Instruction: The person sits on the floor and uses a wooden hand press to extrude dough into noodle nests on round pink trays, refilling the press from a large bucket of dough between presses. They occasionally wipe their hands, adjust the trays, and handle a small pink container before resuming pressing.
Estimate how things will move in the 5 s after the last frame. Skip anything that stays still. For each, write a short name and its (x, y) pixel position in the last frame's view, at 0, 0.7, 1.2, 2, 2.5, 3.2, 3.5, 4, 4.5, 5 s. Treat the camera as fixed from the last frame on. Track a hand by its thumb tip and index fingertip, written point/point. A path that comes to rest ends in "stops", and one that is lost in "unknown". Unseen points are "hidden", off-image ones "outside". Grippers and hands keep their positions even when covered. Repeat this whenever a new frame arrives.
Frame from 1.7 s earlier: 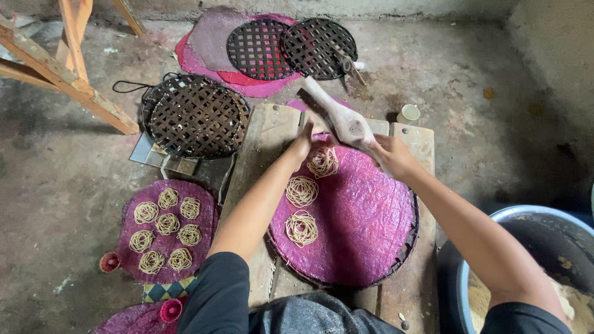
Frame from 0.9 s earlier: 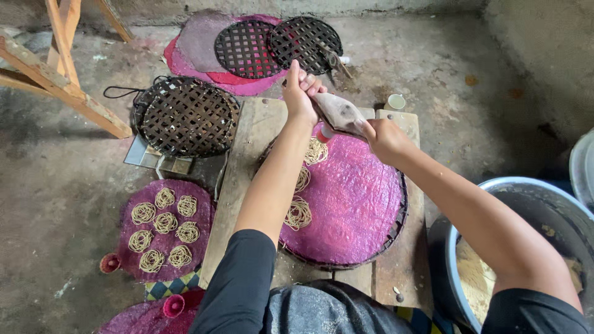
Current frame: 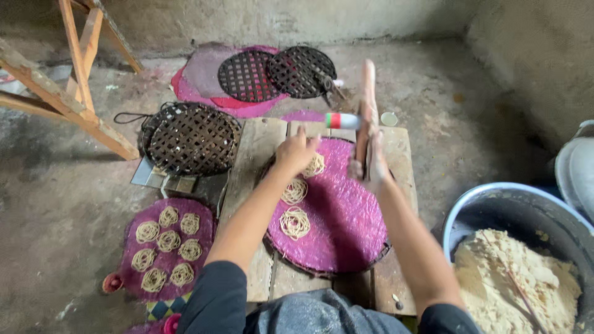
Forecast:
wooden noodle hand press: (367, 122) (355, 169) (355, 172) (356, 180) (346, 181) (278, 182) (261, 208) (246, 250) (305, 221) (331, 221)
left hand: (328, 130)/(304, 115) (357, 197)/(355, 176) (355, 204)/(354, 184) (347, 209)/(347, 177) (338, 215)/(327, 193) (258, 212)/(238, 196) (249, 231)/(248, 215) (272, 251)/(278, 245) (275, 239)/(293, 234) (312, 252)/(321, 247)
right hand: (383, 123)/(354, 152) (372, 187)/(350, 218) (375, 191)/(350, 223) (375, 205)/(349, 234) (370, 204)/(342, 235) (315, 193)/(285, 222) (290, 222)/(292, 201) (312, 226)/(302, 219) (395, 203)/(395, 192) (403, 235)/(386, 233)

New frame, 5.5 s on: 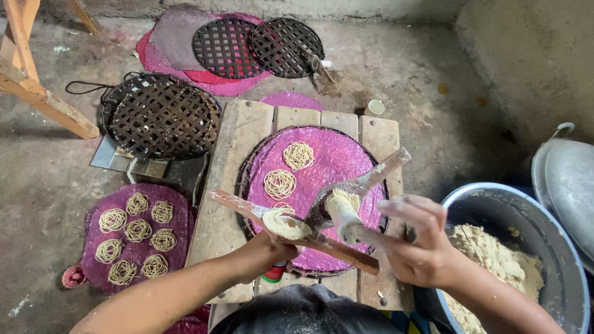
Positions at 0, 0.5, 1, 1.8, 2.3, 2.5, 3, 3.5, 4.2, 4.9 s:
wooden noodle hand press: (314, 221) (187, 207) (167, 208) (394, 218) (447, 252) (451, 233) (461, 222) (472, 218) (461, 246) (481, 265)
wooden dough spatula: (491, 288) (491, 288) (491, 288) (491, 288) (491, 288) (495, 289) (506, 290) (458, 251) (461, 268) hidden
noodle nest: (298, 155) (294, 155) (319, 153) (401, 226) (458, 260) hidden hidden hidden hidden hidden
left hand: (295, 255)/(300, 252) (206, 231)/(208, 223) (191, 232)/(190, 220) (401, 226)/(404, 199) (457, 272)/(470, 244) (456, 245)/(462, 224) (468, 226)/(472, 205) (467, 211)/(468, 178) (455, 256)/(476, 218) (429, 289)/(448, 282)
right hand: (389, 236)/(360, 236) (293, 175)/(283, 150) (314, 153)/(312, 150) (417, 245)/(411, 235) (466, 274)/(454, 263) (515, 297)/(507, 282) (530, 320)/(523, 308) (469, 283)/(469, 263) (482, 289)/(485, 286) (589, 283)/(558, 224)

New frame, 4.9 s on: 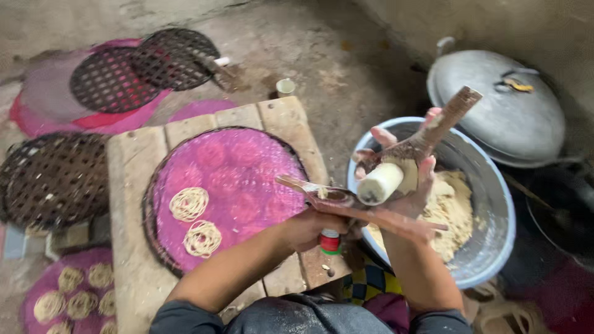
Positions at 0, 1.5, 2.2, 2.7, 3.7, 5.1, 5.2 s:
wooden noodle hand press: (371, 190) (247, 214) (234, 215) (254, 196) (215, 174) (230, 154) (233, 153)
left hand: (343, 232)/(359, 217) (140, 194)/(164, 202) (134, 192)/(160, 201) (178, 181)/(209, 185) (119, 158)/(146, 166) (152, 118)/(171, 135) (156, 115)/(174, 135)
right hand: (444, 167)/(411, 126) (280, 215)/(298, 234) (261, 217)/(289, 238) (272, 201)/(290, 215) (243, 176)/(263, 189) (257, 151)/(285, 176) (258, 152)/(282, 171)

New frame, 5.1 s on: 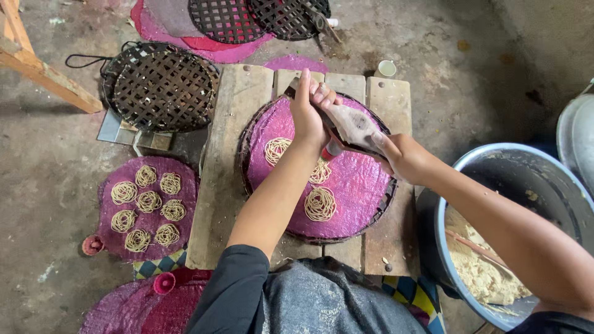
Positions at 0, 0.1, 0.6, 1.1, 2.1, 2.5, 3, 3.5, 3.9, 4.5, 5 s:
wooden noodle hand press: (353, 128) (354, 128) (356, 142) (336, 170) (198, 235) (257, 228) (351, 191) (426, 171) (359, 214) (331, 283) (356, 218)
round woven tray with pink liner: (318, 168) (318, 168) (318, 168) (318, 168) (318, 168) (318, 168) (318, 168) (329, 164) (327, 178) stops
noodle nest: (319, 171) (319, 171) (319, 171) (345, 171) (395, 172) hidden hidden hidden hidden hidden hidden
left hand: (303, 69)/(309, 91) (304, 67)/(310, 91) (307, 121)/(319, 116) (320, 188)/(310, 144) (207, 207)/(202, 187) (279, 225)/(288, 209) (264, 209)/(233, 180) (252, 165)/(248, 144) (342, 219)/(356, 187) (331, 250)/(315, 249) (329, 239)/(344, 235)
right hand: (376, 134)/(390, 168) (375, 135)/(386, 161) (378, 151)/(377, 175) (358, 194)/(350, 187) (402, 179)/(405, 166) (440, 230)/(446, 213) (362, 233)/(363, 213) (416, 206)/(410, 188) (374, 246)/(381, 227) (403, 314)/(395, 294) (431, 193)/(429, 191)

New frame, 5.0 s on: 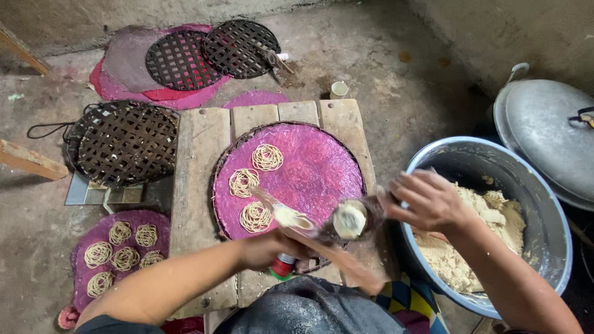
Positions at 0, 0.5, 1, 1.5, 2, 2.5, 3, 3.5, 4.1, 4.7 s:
wooden noodle hand press: (320, 230) (310, 220) (297, 206) (285, 206) (278, 198) (201, 224) (215, 224) (222, 226) (216, 231) (350, 192)
wooden dough spatula: (441, 238) (441, 238) (441, 238) (441, 238) (441, 238) (441, 238) (435, 253) (448, 245) (441, 261) (477, 275)
left hand: (301, 256)/(316, 249) (299, 257)/(306, 247) (312, 219)/(310, 200) (302, 220)/(296, 184) (293, 214)/(290, 193) (217, 247)/(206, 232) (227, 253)/(223, 243) (229, 256)/(234, 247) (223, 263)/(226, 253) (368, 203)/(372, 180)
right hand: (381, 194)/(377, 192) (370, 247)/(361, 238) (302, 234)/(289, 198) (293, 222)/(279, 204) (298, 229)/(288, 210) (454, 232)/(448, 225) (455, 264)/(453, 253) (458, 260)/(451, 252) (461, 289)/(441, 268) (487, 298)/(468, 270)

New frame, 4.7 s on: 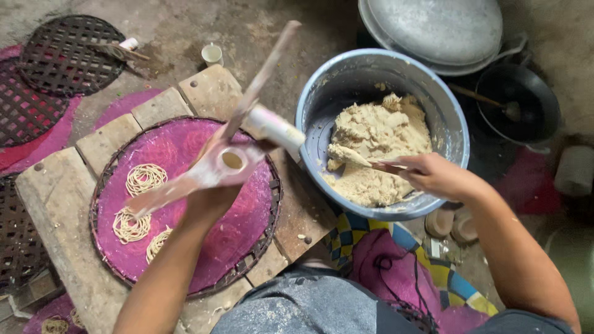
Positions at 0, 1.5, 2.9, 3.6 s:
wooden noodle hand press: (232, 153) (343, 112) (317, 134) (296, 86)
wooden dough spatula: (385, 167) (383, 95) (385, 142) (354, 135)
left hand: (255, 154)/(249, 129) (349, 116)/(347, 90) (327, 151)/(323, 116) (308, 99)/(292, 76)
right hand: (408, 179)/(387, 164) (390, 139)/(378, 125) (359, 146)/(363, 140) (373, 161)/(365, 151)

